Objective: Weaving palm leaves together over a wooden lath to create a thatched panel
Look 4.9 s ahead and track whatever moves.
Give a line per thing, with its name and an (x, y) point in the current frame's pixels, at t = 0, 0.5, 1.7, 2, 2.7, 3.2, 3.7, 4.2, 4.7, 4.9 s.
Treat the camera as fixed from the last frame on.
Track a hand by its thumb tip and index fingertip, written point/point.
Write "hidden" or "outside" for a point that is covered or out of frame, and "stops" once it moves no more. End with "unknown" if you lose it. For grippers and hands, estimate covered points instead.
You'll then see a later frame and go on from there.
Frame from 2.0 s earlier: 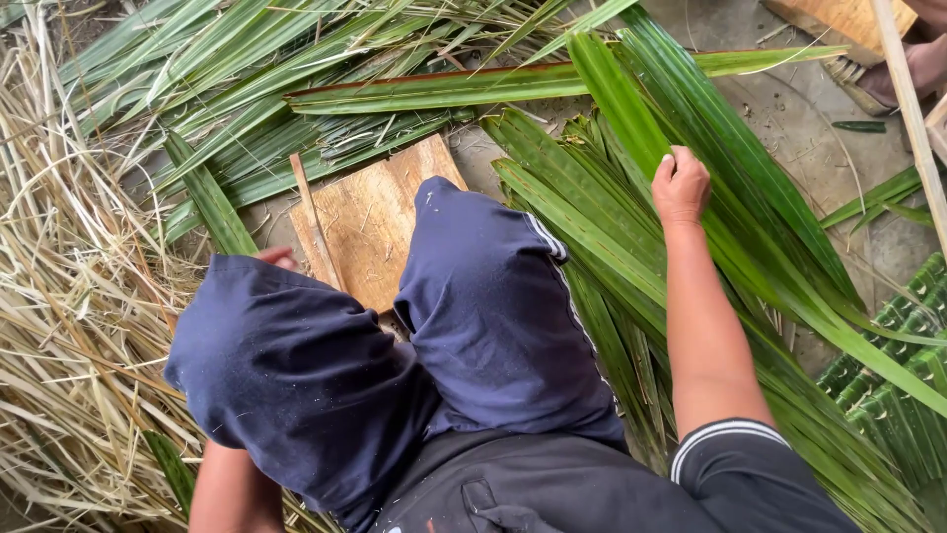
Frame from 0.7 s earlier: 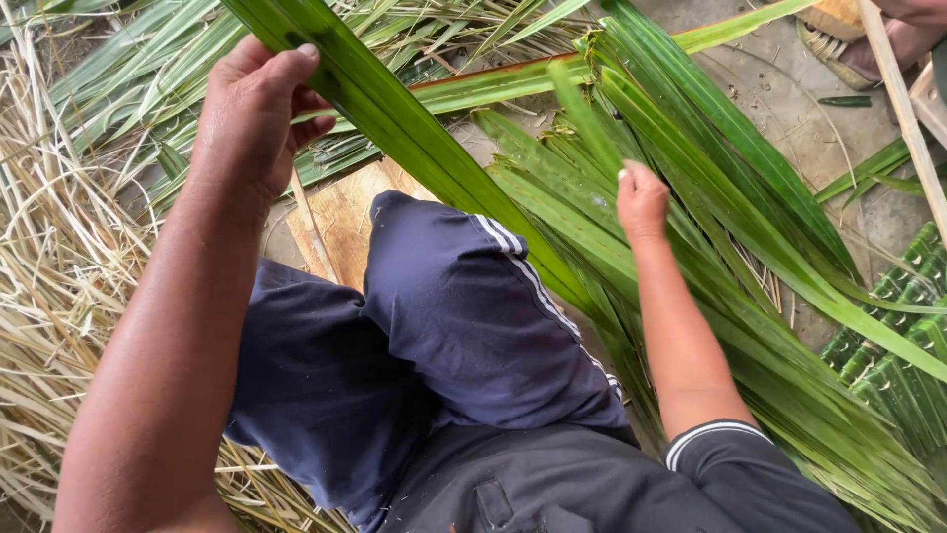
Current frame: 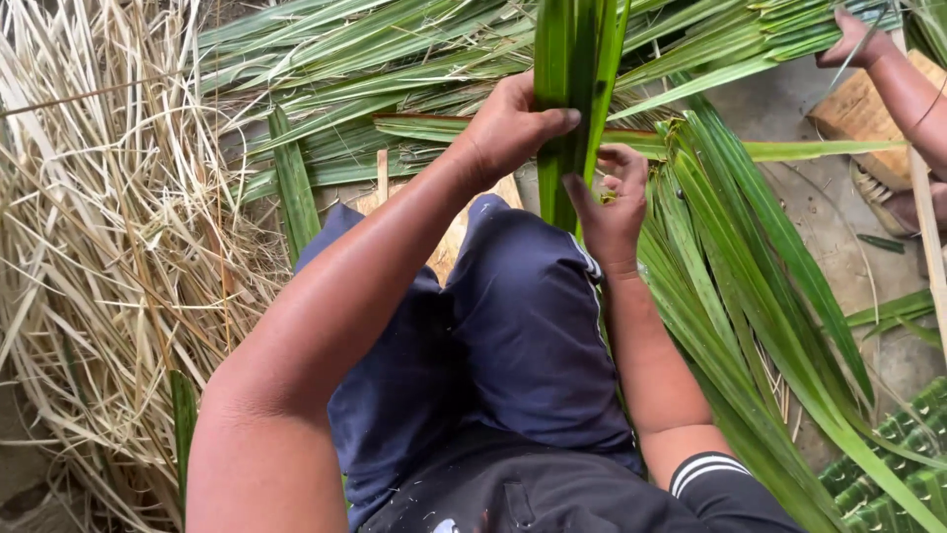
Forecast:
dark green palm leaf: (558, 148) (561, 146) (501, 130) (418, 145) (394, 157) (375, 161) (363, 158) stops
bright green palm leaf: (595, 118) (613, 133) (529, 105) (412, 119) (381, 138) (363, 140) (352, 136) stops
wooden lath: (382, 181) (382, 181) (382, 181) (382, 181) (348, 201) (360, 241) hidden hidden hidden hidden
left hand: (566, 125)/(582, 107) (557, 120)/(566, 100) (409, 18)/(421, 24) (291, 114)/(294, 109) (363, 210)/(357, 199) (376, 200)/(377, 188) (347, 155)/(350, 161) (339, 152)/(346, 162) stops
right hand: (568, 180)/(600, 151) (629, 153)/(645, 136) (534, 130)/(530, 72) (427, 140)/(403, 98) (384, 153)/(371, 139) (371, 153)/(352, 136) (371, 143)/(353, 128) (370, 141)/(356, 127) (364, 144)/(345, 128) (363, 146)/(347, 128)

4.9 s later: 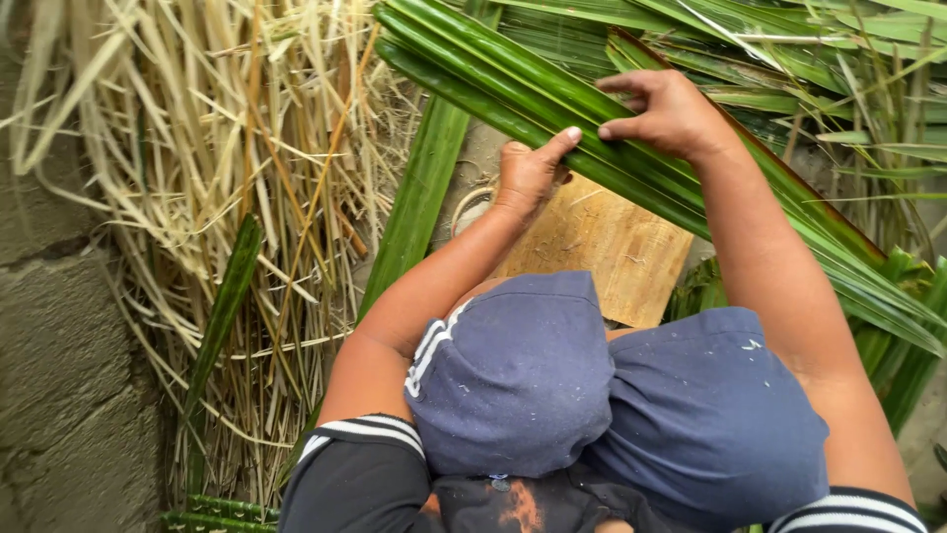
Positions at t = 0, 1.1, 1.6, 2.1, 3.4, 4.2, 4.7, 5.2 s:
dark green palm leaf: (589, 154) (592, 152) (563, 135) (527, 111) (515, 102) (521, 57) (430, 39) (421, 42)
bright green palm leaf: (599, 113) (613, 121) (582, 94) (542, 76) (535, 69) (556, 24) outside outside
wooden lath: hidden hidden (535, 231) (534, 242) (536, 234) (557, 198) (472, 215) (470, 221)
left hand: (571, 136)/(566, 144) (585, 126)/(573, 138) (590, 129)/(578, 137) (589, 124)/(574, 125) (585, 118)/(579, 106) (602, 67)/(600, 65) (496, 34)/(505, 39) (509, 53)/(515, 52)
right hand: (609, 138)/(600, 91) (605, 181)/(631, 143) (613, 122)/(614, 114) (620, 116)/(627, 107) (641, 103)/(626, 122) (566, 187)/(563, 191) (517, 251)/(487, 234) (490, 239)/(492, 234)

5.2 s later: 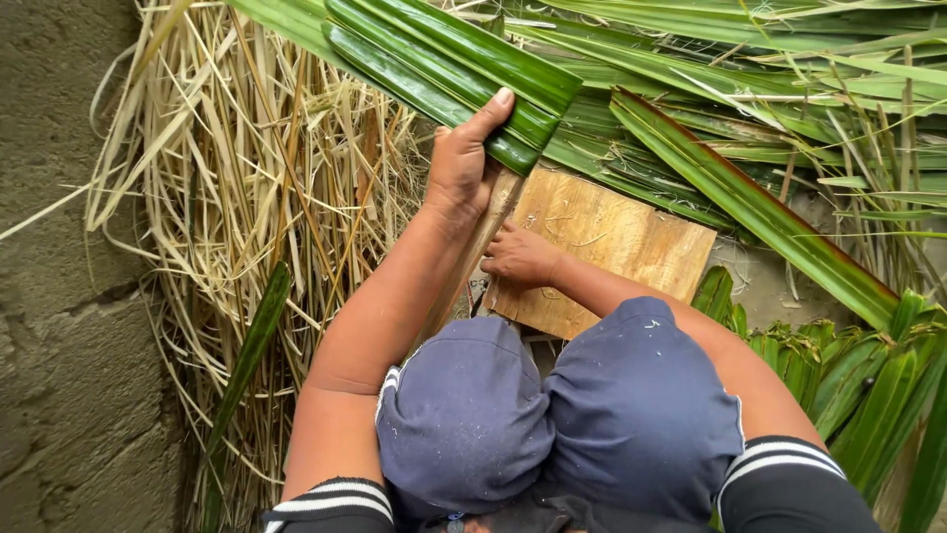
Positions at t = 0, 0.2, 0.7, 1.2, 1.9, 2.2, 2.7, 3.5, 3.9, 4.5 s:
dark green palm leaf: (429, 96) (427, 92) (441, 94) (453, 93) (482, 113) (482, 115) (474, 113) (473, 120) (479, 125) (466, 129)
bright green palm leaf: (456, 53) (455, 49) (468, 53) (484, 54) (510, 76) (509, 77) (505, 75) (501, 80) (509, 85) (494, 85)
wooden lath: (473, 249) (474, 246) (484, 251) (497, 244) (518, 257) (518, 255) (508, 261) (504, 262) (505, 263) (511, 259)
thin binding strip: hidden hidden hidden hidden hidden (708, 182) (615, 130) (572, 70) (535, 59) (539, 61)
left hand: (505, 102)/(511, 101) (505, 101)/(511, 105) (515, 100)/(523, 101) (533, 103)/(537, 110) (553, 126)/(547, 124) (559, 124)/(558, 131) (544, 122)/(551, 120) (537, 126)/(544, 124) (539, 130)/(551, 122) (530, 131)/(538, 124)
right hand: (498, 271)/(500, 266) (497, 261)/(488, 250) (575, 148)/(565, 161) (664, 254)/(663, 239) (680, 192)/(689, 194) (715, 169)/(714, 152) (624, 153)/(620, 148) (567, 141)/(571, 112) (562, 157)/(570, 125) (550, 159)/(567, 119)

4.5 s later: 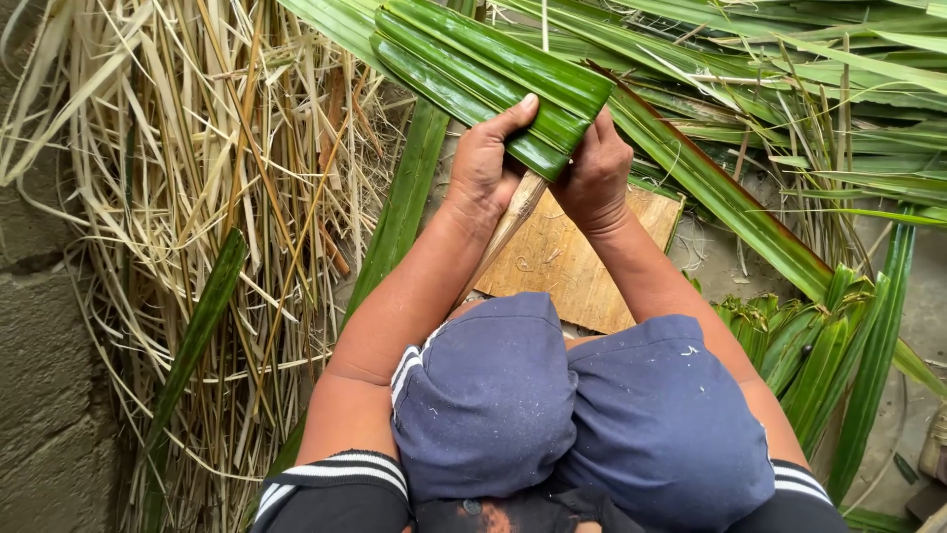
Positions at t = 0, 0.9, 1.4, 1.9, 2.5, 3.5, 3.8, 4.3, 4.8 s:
dark green palm leaf: (462, 101) (459, 99) (452, 101) (453, 112) (466, 81) (467, 83) (465, 85) (460, 91) (474, 96)
bright green palm leaf: (496, 56) (492, 62) (477, 65) (479, 76) (505, 45) (508, 51) (502, 50) (497, 53) (503, 64)
wooden lath: (499, 240) (503, 230) (521, 212) (516, 218) (519, 223) (519, 218) (518, 219) (525, 205) (536, 202)
thin binding strip: (545, 36) (560, 53) (511, 51) (551, 71) (585, 67) (589, 67) (587, 70) (595, 73) (608, 104)
left hand: (529, 108)/(536, 103) (526, 110)/(532, 109) (533, 124)/(533, 126) (534, 133)/(530, 131) (548, 91)/(552, 103) (548, 89)/(552, 97) (544, 94)/(548, 105) (542, 102)/(546, 111) (550, 112)/(546, 126)
right hand: (546, 140)/(568, 99) (562, 128)/(555, 105) (567, 119)/(567, 121) (726, 22)/(732, 8) (594, 150)/(591, 128) (566, 130)/(568, 118) (559, 129)/(560, 114) (604, 120)/(607, 103) (609, 108)/(613, 91)

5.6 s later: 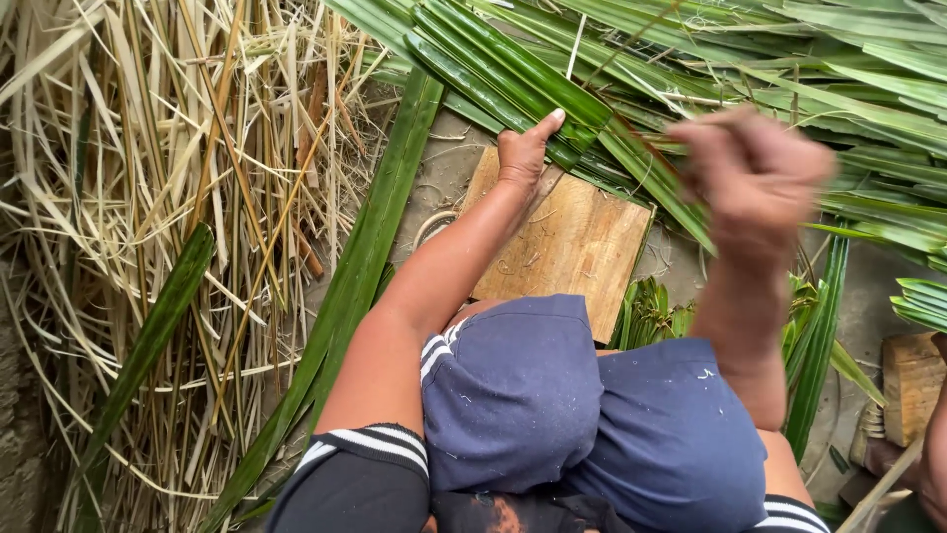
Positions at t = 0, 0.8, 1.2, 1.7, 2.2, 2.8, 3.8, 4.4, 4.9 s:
dark green palm leaf: (481, 92) (480, 102) (482, 102) (479, 104) (481, 103) (476, 107) (486, 113) (475, 107) (478, 102)
bright green palm leaf: (511, 59) (509, 71) (510, 74) (509, 73) (512, 75) (506, 81) (507, 82) (497, 78) (502, 71)
thin binding strip: (639, 136) (762, 142) (633, 110) (682, 138) (782, 235) (629, 113) (634, 124) (590, 136) (580, 137)
left hand: (557, 116)/(545, 138) (555, 122)/(547, 140) (557, 125)/(556, 138) (555, 124)/(543, 144) (556, 130)/(534, 155) (557, 137)/(539, 141) (556, 140)/(546, 159) stops
right hand: (694, 121)/(684, 135) (908, 100)/(867, 77) (595, 128)/(593, 127) (656, 130)/(656, 136) (890, 252)/(836, 253) (558, 163)/(561, 154) (572, 103)/(566, 99) (541, 119)/(540, 119) (545, 118)/(548, 122)

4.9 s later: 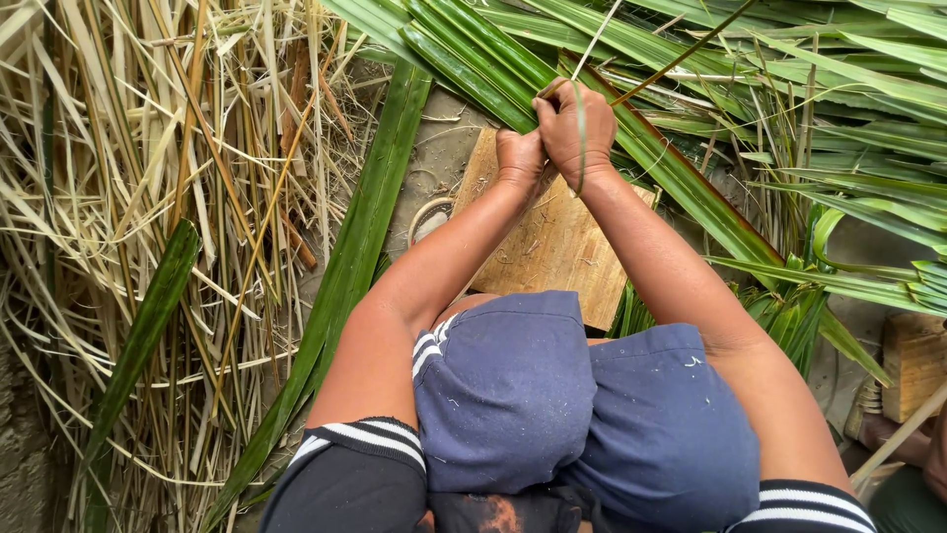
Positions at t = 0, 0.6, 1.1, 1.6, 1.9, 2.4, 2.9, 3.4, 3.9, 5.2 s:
dark green palm leaf: (471, 83) (484, 85) (481, 90) (482, 92) (477, 89) (484, 90) (485, 92) (480, 88) (486, 92) (496, 100)
bright green palm leaf: (496, 47) (508, 53) (508, 58) (513, 60) (505, 58) (515, 58) (515, 62) (511, 56) (519, 62) (532, 64)
wooden lath: (530, 201) (509, 234) (502, 243) (504, 247) (511, 223) (508, 239) (509, 239) (503, 242) (501, 251) (499, 271)
thin binding strip: (582, 118) (584, 167) (574, 185) (608, 198) (569, 247) (596, 220) (564, 230) (573, 259) (573, 212) (562, 222)
left hand: (553, 121)/(548, 141) (565, 133)/(545, 134) (561, 124)/(540, 136) (570, 131)/(549, 137) (571, 124)/(546, 135) (568, 132)/(546, 139) (574, 129)/(545, 141) (571, 130)/(544, 142) (571, 127)/(541, 143) (586, 148)/(559, 140)
right hand: (544, 99)/(547, 103) (600, 159)/(590, 154) (573, 202)/(576, 218) (573, 161)/(573, 151) (584, 259)/(583, 262) (573, 159)/(572, 152) (559, 257)/(566, 266) (565, 179)/(563, 158) (558, 288)/(549, 288) (539, 239)/(536, 256)

